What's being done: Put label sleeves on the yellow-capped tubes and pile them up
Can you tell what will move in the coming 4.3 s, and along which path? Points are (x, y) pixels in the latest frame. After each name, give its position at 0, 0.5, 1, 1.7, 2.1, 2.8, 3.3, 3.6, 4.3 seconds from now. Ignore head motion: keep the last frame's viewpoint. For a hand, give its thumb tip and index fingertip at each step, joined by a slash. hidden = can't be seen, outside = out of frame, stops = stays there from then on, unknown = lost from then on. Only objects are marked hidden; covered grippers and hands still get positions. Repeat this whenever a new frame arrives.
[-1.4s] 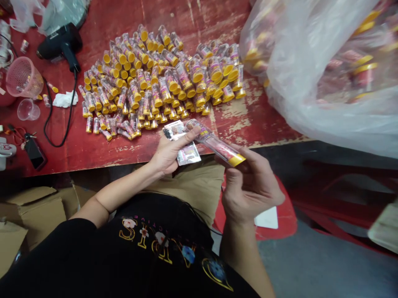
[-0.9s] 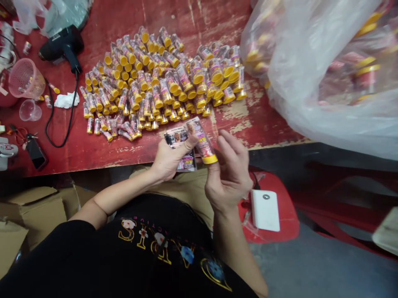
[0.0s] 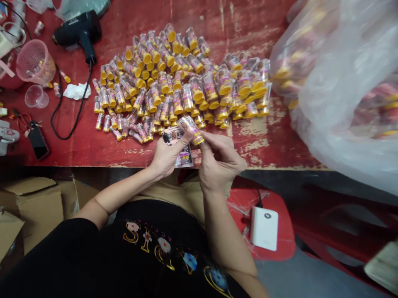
stack of printed label sleeves: (178, 147) (172, 148) (195, 140) (191, 142) (198, 149) (203, 155) (207, 159) (207, 161) (193, 160)
clear tube with yellow cap: hidden hidden (326, 138) (262, 152) (263, 164) (235, 163) (237, 156) (236, 155) (215, 146)
left hand: (200, 128)/(189, 130) (184, 137)/(179, 132) (219, 126)/(207, 123) (219, 129)/(199, 121) (219, 134)/(209, 130) (230, 135)/(217, 140) (246, 153)/(224, 146) (248, 155)/(228, 153) (224, 154)/(211, 151)
right hand: (203, 138)/(204, 132) outside (293, 128)/(288, 127) (260, 146)/(241, 141) (254, 167)/(275, 155) (226, 182)/(257, 173) (225, 177)/(250, 169) (232, 177)/(257, 160) (221, 160)/(225, 154)

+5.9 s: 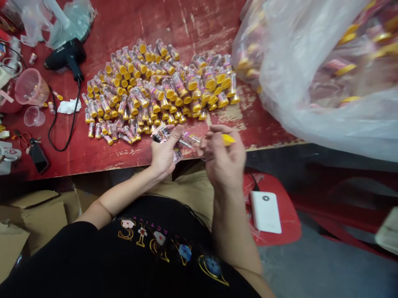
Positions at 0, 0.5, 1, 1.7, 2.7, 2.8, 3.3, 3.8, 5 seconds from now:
stack of printed label sleeves: (167, 141) (176, 150) (176, 152) (175, 149) (180, 156) (179, 155) (177, 153) (178, 156) (184, 160)
clear tube with yellow cap: (218, 142) (231, 151) (212, 155) (213, 152) (205, 143) (205, 143) (219, 152) (221, 156) (206, 151)
left hand: (185, 123)/(176, 128) (195, 132)/(186, 137) (196, 138)/(186, 140) (191, 135)/(188, 134) (195, 138)/(194, 139) (189, 136)/(190, 139) (186, 132)/(188, 133) (191, 136)/(190, 140) (210, 150)/(199, 148)
right hand: (214, 136)/(211, 132) (258, 152)/(236, 143) (217, 166)/(225, 153) (223, 165)/(230, 154) (204, 150)/(204, 149) (203, 149)/(203, 152) (223, 163)/(219, 158) (222, 167)/(224, 161) (213, 166)/(218, 151)

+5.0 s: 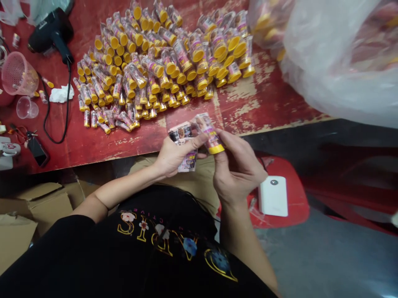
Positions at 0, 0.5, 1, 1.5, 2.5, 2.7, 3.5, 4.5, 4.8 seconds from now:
stack of printed label sleeves: (183, 146) (179, 144) (146, 124) (149, 118) (172, 125) (174, 121) (165, 122) (180, 131) (181, 133)
clear tube with yellow cap: (209, 134) (200, 127) (156, 103) (158, 96) hidden hidden hidden hidden hidden
clear tube with yellow cap: hidden hidden hidden hidden hidden (237, 111) (210, 132) (203, 128) (205, 128)
left hand: (214, 133)/(200, 132) (208, 131)/(197, 132) (157, 102)/(148, 89) (160, 96)/(154, 83) (189, 100)/(182, 112) (192, 96)/(183, 106) (184, 98)/(178, 103) (207, 120)/(194, 124) (214, 134)/(200, 133)
right hand: (217, 151)/(222, 134) (205, 140)/(210, 129) (164, 111)/(161, 100) (166, 106)/(165, 94) unknown

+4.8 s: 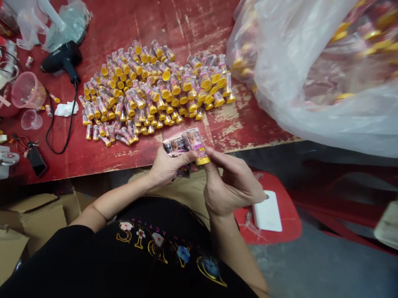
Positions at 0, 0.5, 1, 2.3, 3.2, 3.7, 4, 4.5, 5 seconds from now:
stack of printed label sleeves: (177, 150) (172, 145) (168, 139) (175, 134) (166, 140) (171, 141) (170, 142) (204, 134) (243, 186)
clear tube with yellow cap: (197, 147) (192, 137) (183, 124) hidden hidden hidden hidden hidden hidden
clear tube with yellow cap: hidden hidden hidden (339, 76) (225, 143) (211, 152) (214, 155) (236, 141) (309, 217)
left hand: (204, 153)/(194, 150) (200, 142)/(190, 138) (185, 123)/(181, 122) (196, 119)/(182, 123) (181, 118)/(174, 136) (191, 123)/(180, 140) (191, 121)/(183, 139) (245, 133)/(205, 133) unknown
right hand: (203, 159)/(214, 152) (197, 148)/(204, 144) (192, 132)/(196, 129) (293, 79)/(294, 95) (205, 142)/(210, 126) (199, 155)/(212, 124) (206, 158)/(209, 129) (227, 136)/(229, 137) (297, 222)/(324, 200)

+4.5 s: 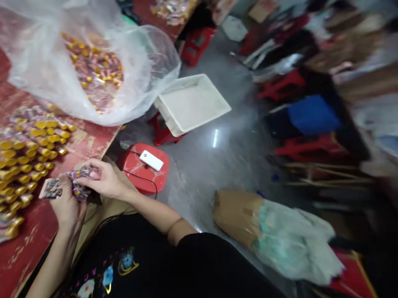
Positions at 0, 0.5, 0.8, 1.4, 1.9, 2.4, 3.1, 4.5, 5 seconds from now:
stack of printed label sleeves: (57, 189) (96, 201) (123, 209) (91, 239) (84, 250) (77, 235) (74, 215) (53, 204) (50, 196)
clear tube with yellow cap: (84, 173) (123, 187) (136, 188) (140, 220) (135, 231) (105, 224) (80, 199) hidden hidden
right hand: (73, 177)/(80, 173) (122, 194)/(118, 177) (140, 187)/(135, 177) (149, 225)/(150, 209) (141, 231)/(142, 220) (118, 226)/(114, 220) (91, 198)/(87, 195) unknown

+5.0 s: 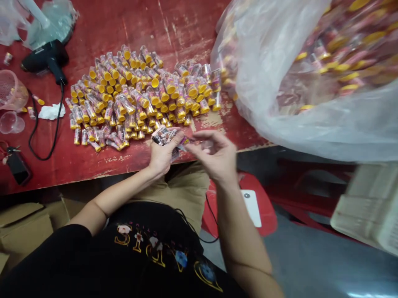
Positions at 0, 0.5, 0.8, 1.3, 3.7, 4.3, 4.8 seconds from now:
stack of printed label sleeves: (166, 139) (156, 150) (159, 155) (169, 171) (150, 156) (159, 164) (157, 170)
clear tube with yellow cap: (204, 147) (203, 166) (196, 177) (189, 171) hidden hidden hidden
clear tube with yellow cap: hidden hidden hidden hidden hidden (187, 166) (173, 167)
left hand: (184, 131)/(177, 130) (173, 137)/(165, 143) (177, 147)/(171, 144) (194, 174)/(188, 159) (164, 142)/(161, 147) (174, 152)/(171, 154) (174, 167)/(170, 163)
right hand: (198, 137)/(203, 132) (191, 167)/(202, 148) (188, 180)/(194, 169) (192, 186)/(220, 162) unknown

